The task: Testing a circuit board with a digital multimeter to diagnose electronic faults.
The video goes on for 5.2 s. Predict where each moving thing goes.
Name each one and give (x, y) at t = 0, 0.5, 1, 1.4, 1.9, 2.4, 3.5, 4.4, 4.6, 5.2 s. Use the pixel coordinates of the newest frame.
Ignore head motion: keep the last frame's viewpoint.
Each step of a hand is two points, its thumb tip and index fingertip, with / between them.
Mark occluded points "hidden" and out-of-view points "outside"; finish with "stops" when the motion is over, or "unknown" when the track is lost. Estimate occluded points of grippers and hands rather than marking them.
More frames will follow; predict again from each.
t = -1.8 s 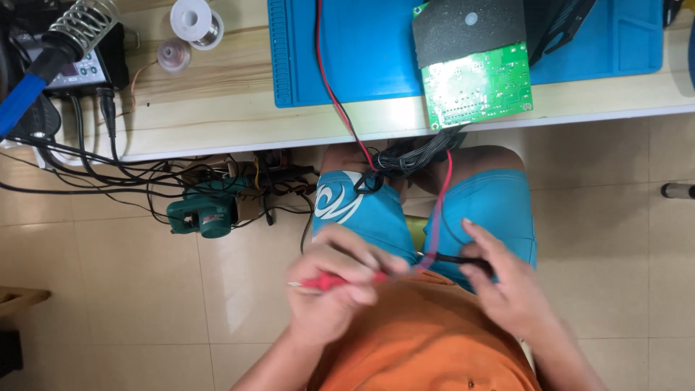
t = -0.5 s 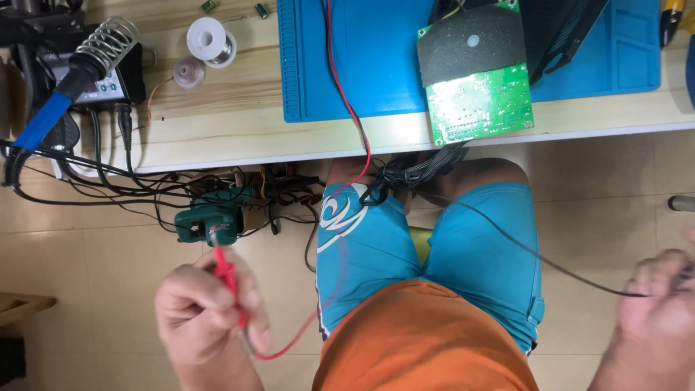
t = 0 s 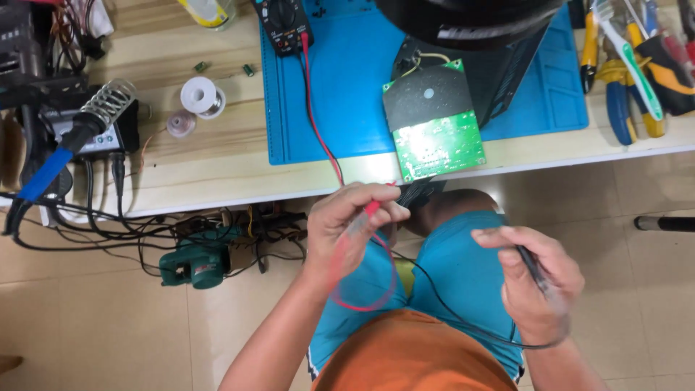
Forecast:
red multimeter probe: (363, 217) (398, 141) (394, 138) (396, 137) (397, 138) (395, 135) (395, 136) (396, 135) (397, 136) (395, 126)
black multimeter probe: (536, 274) (479, 172) (481, 178) (483, 175) (482, 175) (485, 177) (485, 179) stops
left hand: (387, 208)/(395, 195) (424, 142)/(410, 133) (420, 135)/(417, 130) (423, 139)/(423, 127) (425, 139)/(424, 129) (421, 138)/(421, 130) (424, 139)/(424, 129) (418, 139)/(425, 134) (419, 139)/(425, 134) (422, 129)/(422, 122)
right hand: (505, 256)/(507, 231) (459, 159)/(458, 143) (456, 159)/(456, 147) (458, 155)/(454, 145) (457, 153)/(454, 147) (460, 153)/(455, 148) (459, 152)/(455, 148) (460, 154)/(454, 148) (460, 155)/(454, 147) (456, 154)/(453, 153)

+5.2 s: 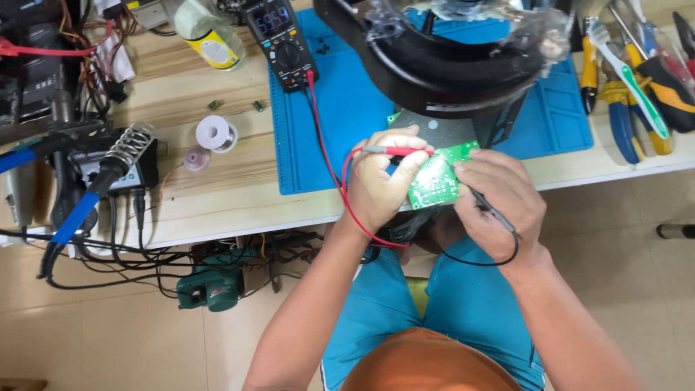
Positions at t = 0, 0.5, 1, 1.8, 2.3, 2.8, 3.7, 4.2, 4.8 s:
red multimeter probe: (400, 151) (420, 126) (421, 127) (419, 126) (420, 126) (417, 126) (407, 136) stops
left hand: (426, 154)/(425, 146) (443, 138)/(444, 137) (444, 137)/(445, 132) (444, 137)/(443, 135) (443, 137)/(443, 137) (437, 134)/(441, 132) (436, 145)/(436, 135) stops

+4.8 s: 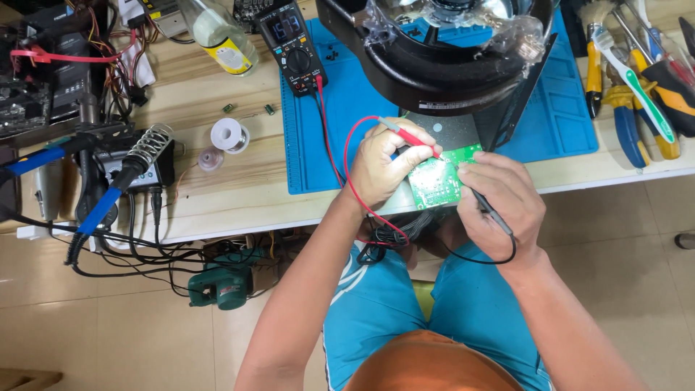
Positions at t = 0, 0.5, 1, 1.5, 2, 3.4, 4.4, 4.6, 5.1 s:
red multimeter probe: (410, 138) (409, 141) (397, 141) (397, 144) (399, 146) (404, 147) (376, 136) (309, 113) (286, 47)
black multimeter probe: (490, 211) (488, 212) (475, 208) (478, 205) (480, 208) (479, 212) (544, 254) (530, 285) (489, 273)
left hand: (438, 149)/(439, 139) (437, 149)/(438, 141) (420, 147)/(422, 144) (419, 150)/(422, 148) (421, 152)/(422, 149) (425, 155)/(427, 149) (373, 125)/(404, 142) (325, 110)/(336, 104) (299, 39)/outside
right hand: (465, 182)/(459, 177) (464, 184)/(459, 177) (451, 188)/(449, 183) (453, 184)/(451, 179) (453, 185)/(452, 181) (455, 188)/(451, 185) (526, 252)/(534, 220) (513, 283)/(519, 260) (470, 276)/(473, 254)

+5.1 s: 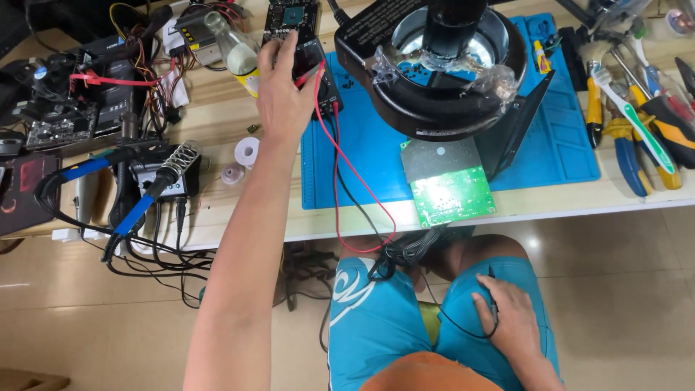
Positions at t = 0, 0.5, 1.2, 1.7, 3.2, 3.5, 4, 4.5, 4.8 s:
red multimeter probe: (305, 78) (309, 79) (296, 143) (378, 181) (397, 188) stops
black multimeter probe: (493, 296) (491, 294) (491, 294) (494, 299) (470, 226) stops
left hand: (317, 72)/(291, 31) (323, 71)/(301, 37) (312, 133)/(301, 100) (393, 171)/(391, 162) (424, 192)/(420, 183) stops
right hand: (474, 298)/(477, 277) (473, 298)/(477, 277) (476, 296)/(476, 277) (485, 294)/(476, 279) (451, 214)/(451, 206) stops

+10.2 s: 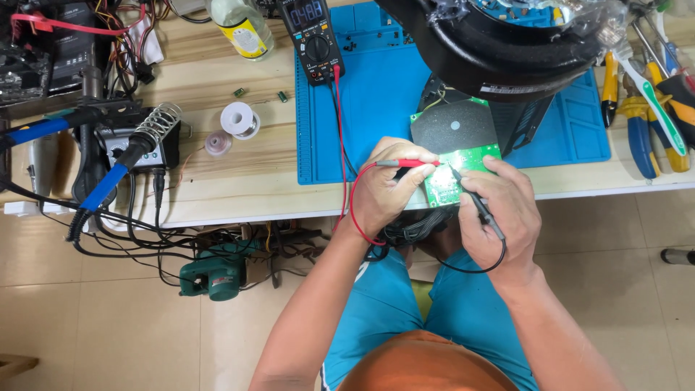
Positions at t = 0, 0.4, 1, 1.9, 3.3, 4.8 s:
black multimeter probe: (482, 209) (482, 209) (485, 206) (489, 207) (484, 209) (498, 278)
left hand: (434, 165)/(435, 157) (434, 166)/(436, 157) (435, 167)/(435, 157) (437, 166)/(436, 157) (435, 166)/(436, 156) (416, 149)/(418, 139)
right hand: (464, 190)/(464, 185) (464, 190)/(464, 185) (466, 191)/(467, 185) (468, 189)/(469, 183) (466, 189)/(466, 186) (487, 275)/(486, 261)

